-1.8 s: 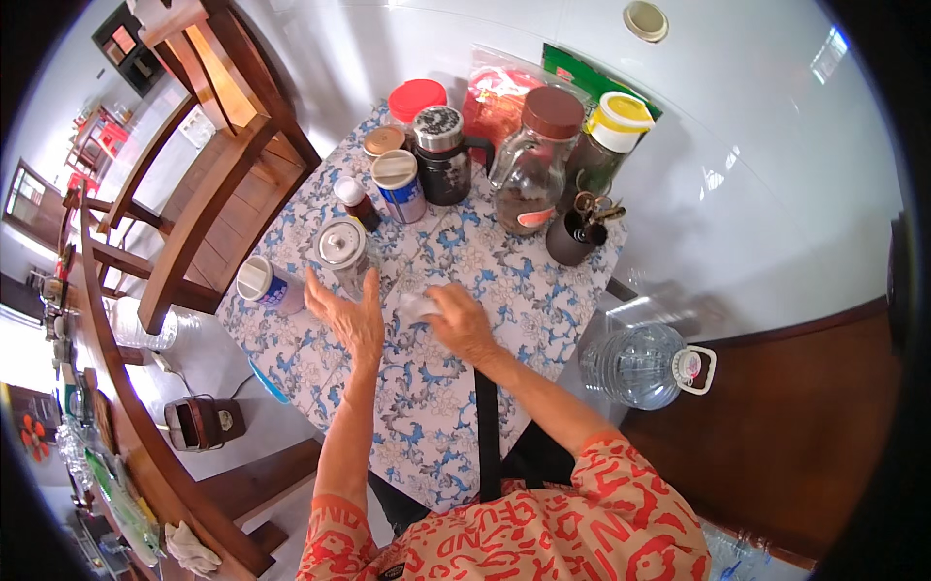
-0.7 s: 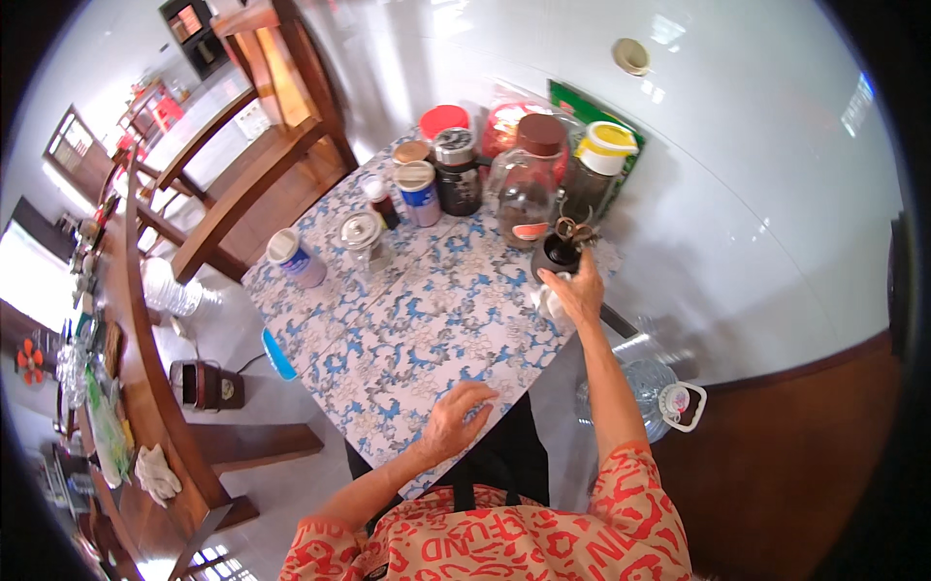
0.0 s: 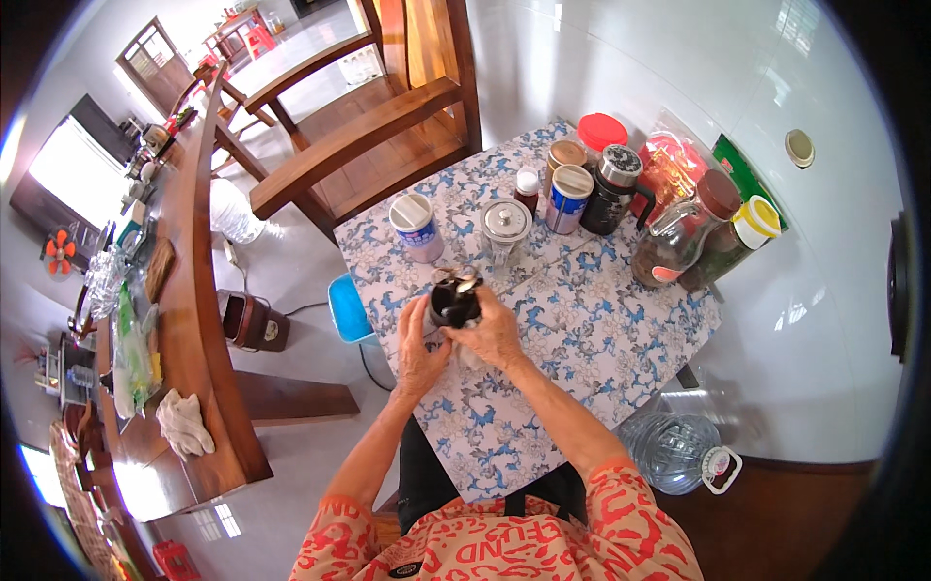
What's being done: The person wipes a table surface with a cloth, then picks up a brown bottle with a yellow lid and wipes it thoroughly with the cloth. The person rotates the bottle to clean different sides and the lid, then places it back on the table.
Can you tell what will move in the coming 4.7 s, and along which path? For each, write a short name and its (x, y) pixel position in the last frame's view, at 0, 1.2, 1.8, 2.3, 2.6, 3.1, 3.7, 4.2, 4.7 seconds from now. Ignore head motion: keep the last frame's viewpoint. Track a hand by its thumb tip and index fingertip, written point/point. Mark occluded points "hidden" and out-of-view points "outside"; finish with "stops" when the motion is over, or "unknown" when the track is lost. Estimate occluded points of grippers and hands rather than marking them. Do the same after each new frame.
brown bottle with yellow lid: (730, 243) (732, 234) (714, 249) (637, 311) (563, 359) (503, 330) (490, 305) stops
crumpled white rag: (470, 353) (698, 291) (678, 304) (612, 387) (595, 370) (568, 344) (558, 349) (550, 353) (534, 311)
dark cup with utensils: (455, 304) (418, 296) stops
glass pitcher with brown lid: (681, 235) (682, 228) (591, 215) (579, 216) stops
left hand: (445, 338)/(425, 296) (668, 222)/(661, 210) (560, 213)/(555, 199) (588, 325)/(572, 264) (576, 395)/(544, 330) (527, 359)/(477, 302) (504, 353)/(442, 311) (228, 399)/(199, 383) (198, 433)/(187, 417)
right hand: (446, 331)/(462, 284) (698, 253)/(737, 249) (682, 275)/(718, 258) (598, 354)/(643, 307) (542, 400)/(580, 347) (561, 341)/(567, 328) (516, 358)/(527, 319) (552, 344)/(550, 325) (564, 339)/(573, 314)

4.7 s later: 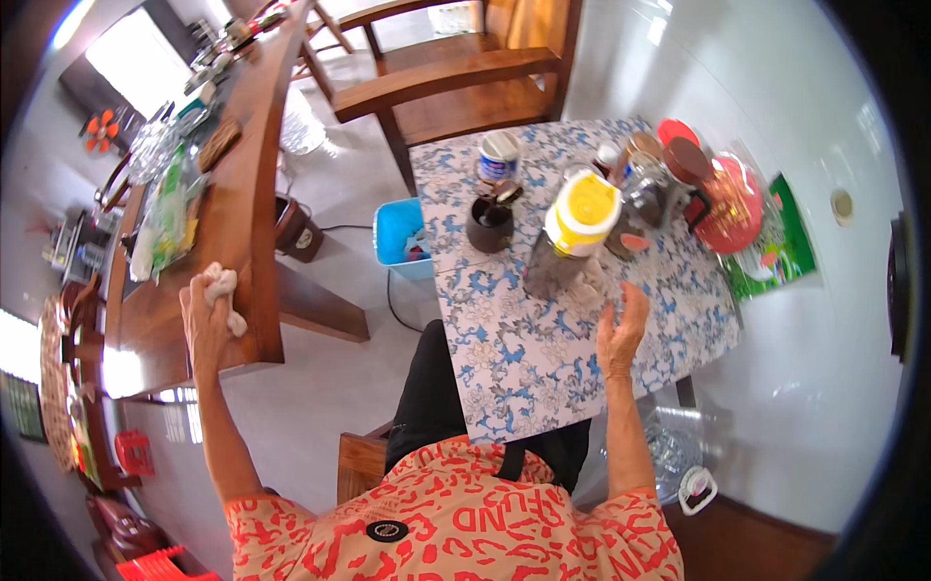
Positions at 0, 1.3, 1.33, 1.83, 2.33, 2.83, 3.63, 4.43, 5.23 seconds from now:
beige wiping cloth: (221, 295) (665, 299) (672, 295) (695, 312) (697, 330) (701, 323) (672, 309) (650, 300) (706, 326)
left hand: (222, 297)/(215, 279) (581, 372)/(606, 343) (581, 372)/(605, 344) (584, 370)/(606, 345) (583, 379)/(603, 352) (589, 379)/(608, 352) unknown
right hand: (608, 305)/(623, 284) (644, 322)/(658, 302) (651, 320)/(665, 301) (669, 336)/(685, 320) (682, 335)/(699, 320) (685, 332)/(701, 318) (655, 315)/(662, 294) (635, 301)/(631, 283) (689, 332)/(698, 314)

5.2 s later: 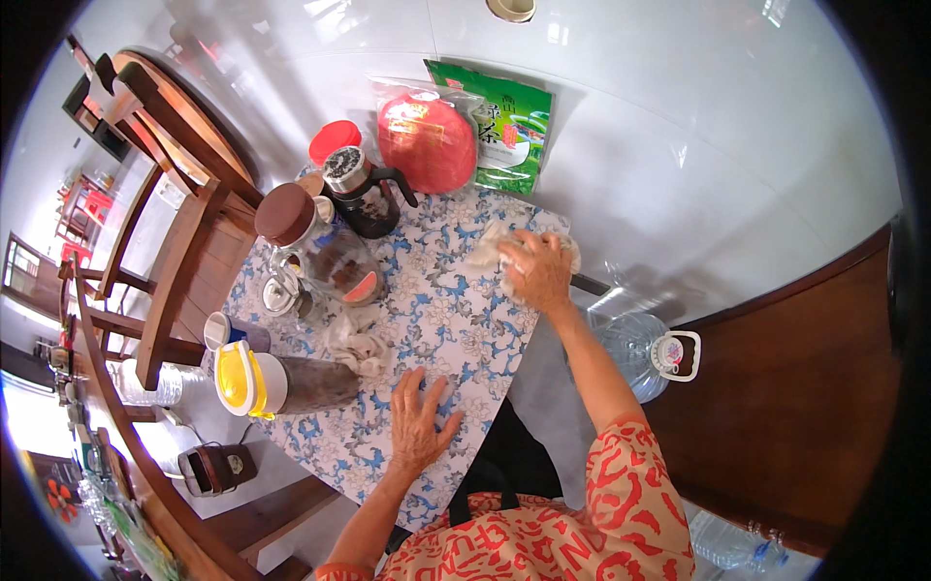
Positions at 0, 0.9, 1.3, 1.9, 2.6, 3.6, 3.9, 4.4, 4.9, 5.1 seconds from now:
beige wiping cloth: (516, 253) (516, 263) (517, 242) (508, 227) (444, 257) (495, 300) (521, 270) (478, 383) (435, 280) (436, 298)
left hand: (458, 415)/(444, 383) (458, 414)/(444, 383) (460, 413)/(445, 382) (461, 414)/(447, 383) (462, 415)/(446, 381) (455, 415)/(433, 386) (456, 410)/(432, 381) (440, 409)/(421, 383) (419, 417)/(397, 393) (413, 413)/(389, 388)
right hand: (510, 272)/(501, 250) (515, 279)/(512, 254) (504, 264)/(504, 237) (494, 238)/(489, 216) (428, 264)/(409, 249) (492, 314)/(475, 296) (512, 284)/(502, 260) (450, 402)/(438, 392) (419, 283)/(403, 273) (424, 308)/(405, 294)

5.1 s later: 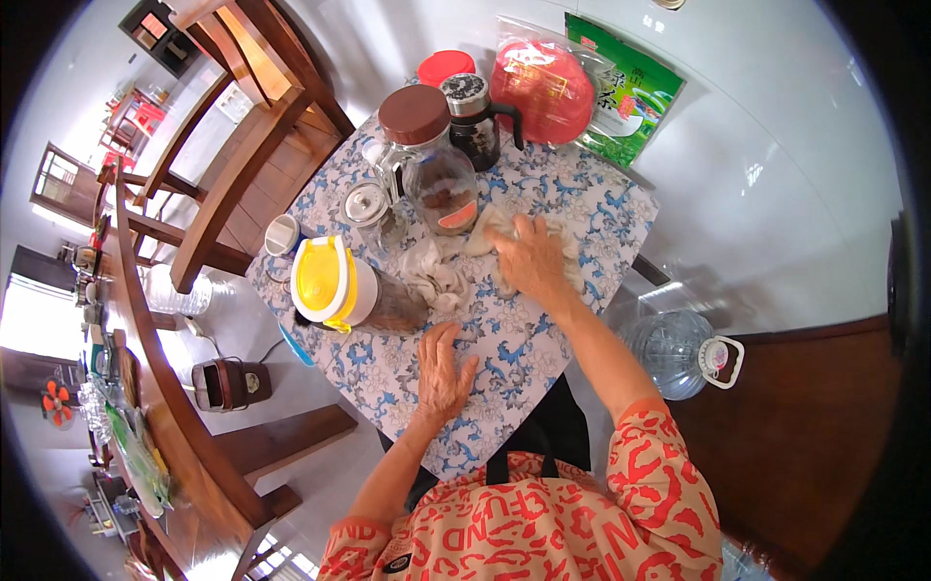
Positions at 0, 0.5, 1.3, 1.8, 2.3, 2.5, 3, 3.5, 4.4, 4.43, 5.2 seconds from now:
beige wiping cloth: (521, 245) (509, 339) (532, 337) (576, 265) (520, 345) (511, 305) (507, 306) (469, 357) (430, 392) (426, 389) (449, 429)
left hand: (477, 357)/(458, 327) (463, 359)/(447, 327) (452, 378)/(441, 359) (453, 377)/(444, 360) (456, 379)/(443, 360) (456, 380)/(443, 361) (419, 390)/(409, 375) (393, 406)/(372, 394) (383, 404)/(394, 388) stops
right hand: (507, 253)/(490, 236) (483, 354)/(471, 330) (509, 360)/(497, 346) (559, 278)/(552, 255) (497, 371)/(482, 358) (482, 323)/(470, 310) (489, 319)/(474, 304) (455, 372)/(438, 353) (429, 400)/(408, 385) (423, 396)/(404, 381) (451, 449)/(428, 447)

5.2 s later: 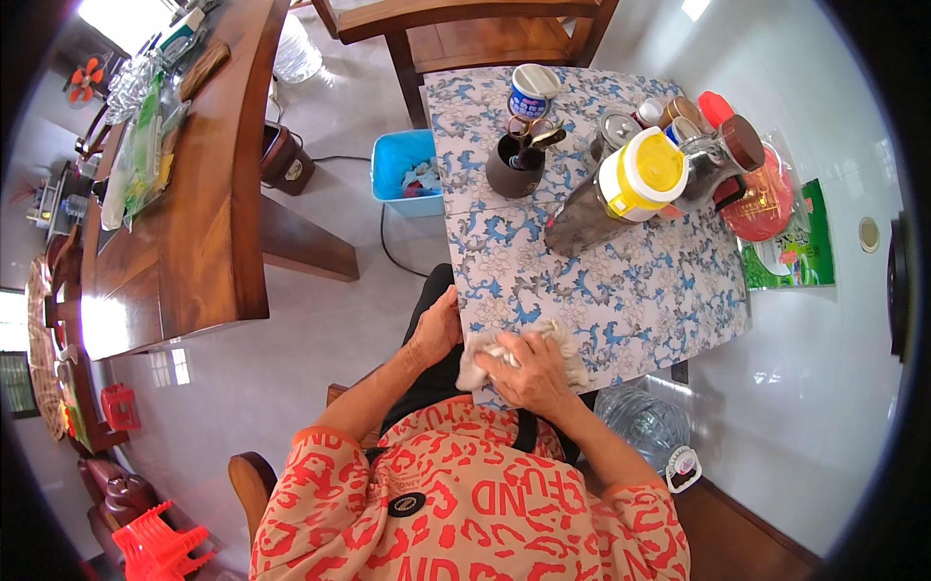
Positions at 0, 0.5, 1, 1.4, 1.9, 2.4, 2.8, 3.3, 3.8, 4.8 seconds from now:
brown bottle with yellow lid: (615, 195) (615, 195) (615, 195) (615, 195) (615, 195) (614, 191) (595, 194) (540, 256) (519, 256) (563, 275)
beige wiping cloth: (515, 354) (482, 230) (500, 326) (538, 378) (519, 273) (597, 305) (592, 308) (560, 301) (625, 315) (572, 328)
left hand: (453, 283)/(482, 283) (455, 303)/(483, 311) (429, 282)/(469, 293) (444, 288)/(469, 294) (458, 292)/(438, 259) (605, 248)/(573, 162) (599, 251)/(560, 180) (547, 303)/(511, 230) (495, 255)/(495, 208) (563, 316)/(545, 251)
right hand: (497, 372)/(484, 357) (461, 235)/(458, 208) (482, 359)/(463, 344) (521, 400)/(507, 388) (498, 278)/(509, 250) (572, 308)/(591, 282) (612, 341)/(630, 308) (549, 341)/(570, 307) (616, 326)/(646, 307) (563, 315)/(621, 284)

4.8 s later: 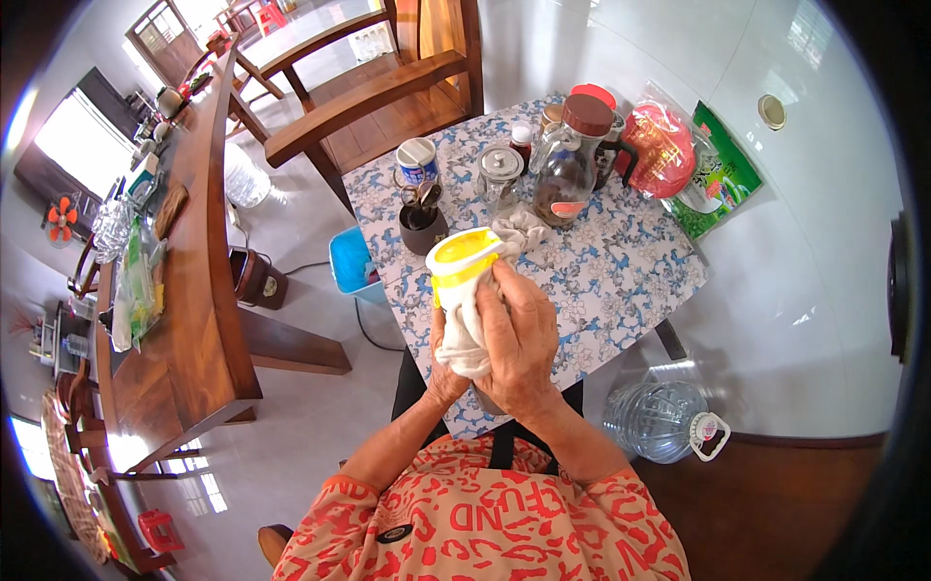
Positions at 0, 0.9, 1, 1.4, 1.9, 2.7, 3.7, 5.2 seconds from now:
brown bottle with yellow lid: (468, 298) (457, 298) (462, 304) (455, 301) (451, 298) (479, 293) (449, 297) (456, 321)
beige wiping cloth: (465, 331) (470, 338) (485, 321) (487, 330) (530, 347) (506, 310) (466, 334) (485, 312)
left hand: (496, 334)/(461, 286) (465, 317)/(462, 292) (463, 315)/(458, 287) (426, 292)/(449, 273) (398, 285)/(449, 266) (468, 306)/(450, 263) (445, 303)/(445, 276) (415, 314)/(445, 283)
right hand: (462, 325)/(486, 281) (474, 335)/(486, 300) (490, 317)/(495, 285) (479, 336)/(497, 290) (522, 327)/(512, 315) (491, 317)/(518, 276) (458, 334)/(482, 299) (472, 323)/(483, 286)

